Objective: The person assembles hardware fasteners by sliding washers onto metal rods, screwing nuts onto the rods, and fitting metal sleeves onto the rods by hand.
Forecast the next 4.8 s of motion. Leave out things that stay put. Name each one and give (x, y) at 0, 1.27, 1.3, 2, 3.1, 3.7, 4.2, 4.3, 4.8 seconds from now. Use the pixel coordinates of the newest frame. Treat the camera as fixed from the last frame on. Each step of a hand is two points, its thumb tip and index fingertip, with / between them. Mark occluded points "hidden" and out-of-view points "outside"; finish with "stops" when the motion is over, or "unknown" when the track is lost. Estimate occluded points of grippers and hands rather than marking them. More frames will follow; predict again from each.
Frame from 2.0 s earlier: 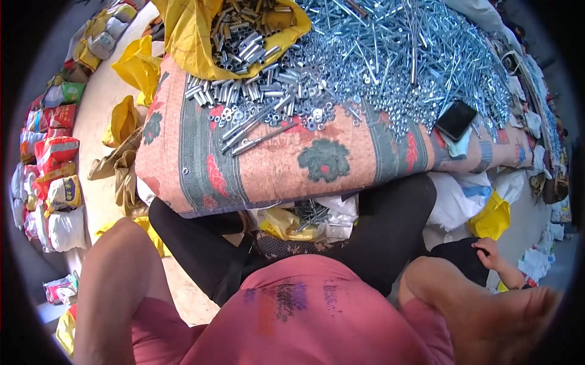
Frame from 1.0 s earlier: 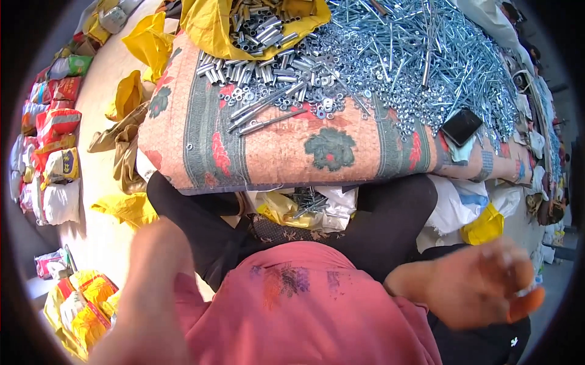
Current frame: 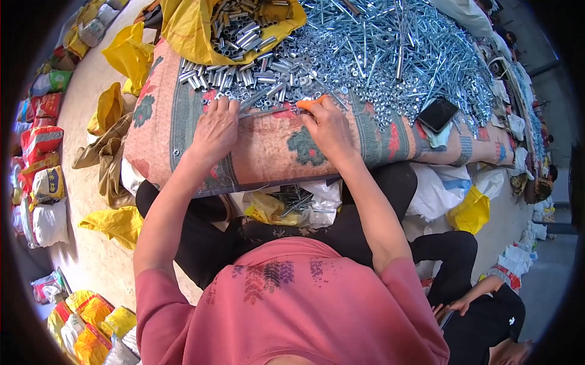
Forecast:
threaded metal rod with sleeve: (263, 113) (267, 116) (269, 116) (279, 124) (304, 142) (321, 143) (321, 149) (320, 146) (319, 143)
threaded metal rod with sleeve: (260, 100) (252, 115) (253, 115) (265, 122) (293, 131) (308, 132) (307, 137) (303, 137) (303, 134)
threaded metal rod with sleeve: (251, 99) (242, 115) (244, 114) (256, 119) (282, 128) (295, 131) stops
small metal nut: hidden hidden hidden hidden hidden hidden (335, 134) (336, 132) (304, 159)
left hand: (229, 118)/(230, 112) (260, 134)/(260, 140) (262, 135)/(261, 141) (270, 142)/(268, 149) (288, 155)/(286, 160) (301, 159)/(297, 162) (304, 164)/(301, 163) (301, 164)/(300, 162) (298, 160)/(302, 162)
right hand: (306, 115)/(304, 108) (300, 108)/(301, 105) (304, 105)/(305, 102) (304, 112)/(303, 109) (321, 136)/(323, 125) (379, 112)/(380, 106) (338, 137)/(337, 129) (338, 137)/(340, 128) (316, 154)/(314, 144)

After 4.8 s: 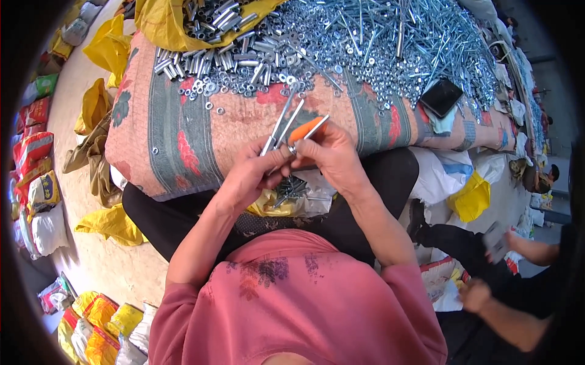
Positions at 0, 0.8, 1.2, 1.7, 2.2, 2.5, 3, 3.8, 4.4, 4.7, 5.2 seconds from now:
threaded metal rod with sleeve: (309, 134) (302, 131) (297, 133) (331, 152) (333, 162) (329, 149) hidden hidden hidden hidden hidden
threaded metal rod with sleeve: (289, 125) (260, 124) (255, 133) (289, 147) (299, 151) (309, 149) (266, 121) (276, 123) (287, 135) (292, 140) (288, 147)
threaded metal rod with sleeve: (279, 123) (253, 123) (243, 130) (277, 145) (287, 157) (297, 150) (256, 121) (265, 123) (276, 129) (278, 138) (279, 137)
small metal nut: (294, 149) (291, 136) (283, 142) (316, 161) hidden hidden hidden hidden hidden hidden hidden
left hand: (287, 150)/(292, 151) (267, 149)/(266, 152) (261, 158)/(259, 163) (295, 179)/(295, 176) (298, 181)/(293, 177) (291, 168)/(290, 159) (263, 144)/(277, 150) (264, 143)/(270, 147) (274, 150)/(278, 157) (273, 157)/(276, 160) (271, 161)/(271, 164)
right hand: (307, 143)/(304, 131) (307, 120)/(302, 109) (303, 130)/(291, 119) (336, 161)/(329, 139) (317, 164)/(314, 164) (310, 153)/(308, 155) (302, 97)/(305, 78) (316, 98)/(315, 94) (305, 120)/(303, 109) (311, 122)/(307, 122) (304, 131)/(299, 134)

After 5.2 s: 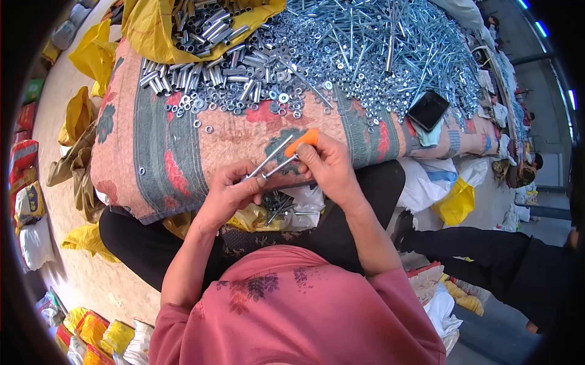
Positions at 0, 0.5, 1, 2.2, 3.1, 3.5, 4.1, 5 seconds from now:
threaded metal rod with sleeve: (279, 167) (276, 153) (283, 164) (299, 143) (293, 147) (302, 154) (301, 157) (298, 172)
threaded metal rod with sleeve: (270, 157) (260, 143) (269, 156) (248, 148) (240, 146) (254, 155) (270, 169) (256, 174)
small metal nut: hidden hidden (298, 148) hidden (280, 154) (286, 165) (283, 170) (286, 182)
left hand: (262, 182)/(262, 184) (259, 170)/(261, 173) (268, 177)/(267, 185) (261, 168)/(261, 175) (261, 173)/(259, 175) (265, 179)/(262, 182) (265, 182)/(260, 183) (261, 192)/(255, 189)
right hand: (296, 151)/(290, 153) (353, 96)/(353, 90) (302, 150)/(299, 140) (285, 152)/(283, 145) (308, 148)/(299, 131) (309, 142)/(295, 131) (285, 160)/(282, 159) (289, 177)/(284, 167)

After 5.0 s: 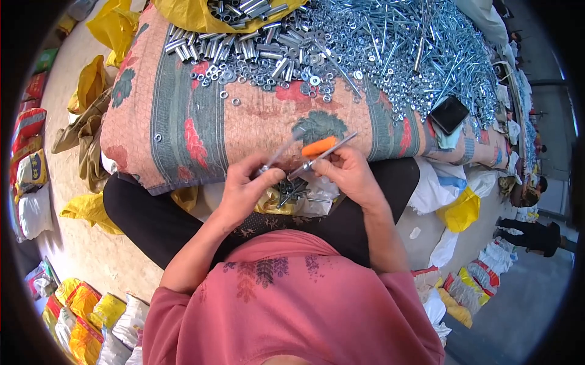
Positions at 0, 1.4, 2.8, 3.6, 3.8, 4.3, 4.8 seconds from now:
threaded metal rod with sleeve: (279, 153) (298, 99) (316, 135) (318, 133) (318, 132) (318, 144) (326, 139)
small metal nut: hidden hidden hidden (344, 119) (339, 120) (339, 131) (329, 135)
left hand: (281, 172)/(276, 168) (293, 122)/(292, 121) (303, 153)/(301, 141) (304, 147)/(300, 153) (301, 147)/(297, 150) (298, 159)/(291, 161) (305, 158)/(296, 159)
right hand: (312, 159)/(308, 149) (330, 106)/(329, 100) (363, 114)/(366, 105) (349, 122)/(345, 114) (346, 122)/(344, 115) (344, 132)/(342, 120) (320, 146)/(319, 131)

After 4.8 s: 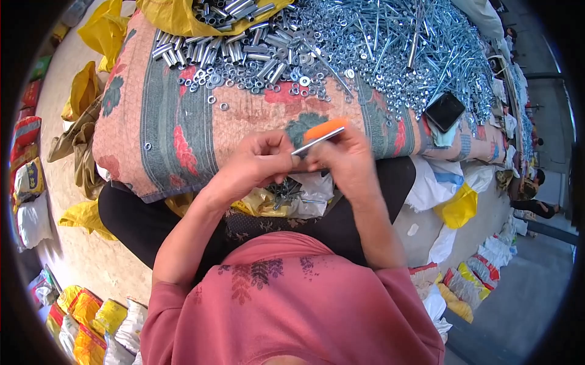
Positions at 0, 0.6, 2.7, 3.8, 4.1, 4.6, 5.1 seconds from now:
threaded metal rod with sleeve: (317, 141) (329, 133) hidden hidden hidden hidden hidden
small metal nut: (320, 137) (308, 143) hidden hidden hidden hidden hidden
left hand: (296, 162)/(288, 163) (291, 145)/(294, 158) (284, 184)/(291, 190) (245, 191)/(239, 184) (240, 185)/(234, 187) (230, 206)/(224, 207) (265, 211)/(266, 207)
right hand: (311, 149)/(311, 134) (315, 142)/(311, 130) (298, 187)/(298, 165) (332, 189)/(337, 175) (329, 191)/(335, 178) (339, 181)/(339, 184) (336, 190)/(339, 192)

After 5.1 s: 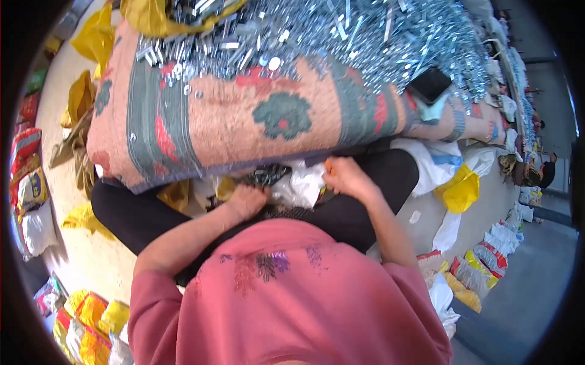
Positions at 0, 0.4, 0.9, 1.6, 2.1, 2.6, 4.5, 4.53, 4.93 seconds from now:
yellow and white woven sack: (279, 184) (280, 189) (267, 182) stops
yellow bag of metal sleeves: (181, 15) (181, 15) (181, 15) outside outside outside stops
bunch of threaded metal rods: hidden hidden hidden (350, 6) (328, 39) (310, 45) (280, 74) (276, 85) (260, 95)
short metal sleeve: hidden hidden hidden hidden hidden hidden (219, 81) (215, 82) (230, 92)
left hand: (257, 199)/(258, 195) (260, 208)/(266, 201) (266, 193)/(271, 182) (235, 7)/outside (193, 22)/(199, 13) (271, 46)/(284, 24) (221, 82)/(221, 78) (215, 80)/(215, 77) (249, 97)/(239, 94)
right hand: (325, 175)/(329, 176) (337, 174)/(338, 173) (343, 20)/(355, 11) (356, 25)/(359, 19) (363, 37)/(368, 29) (332, 39)/(333, 34) (286, 89)/(275, 86) (281, 96)/(274, 90) (269, 103)/(268, 95)

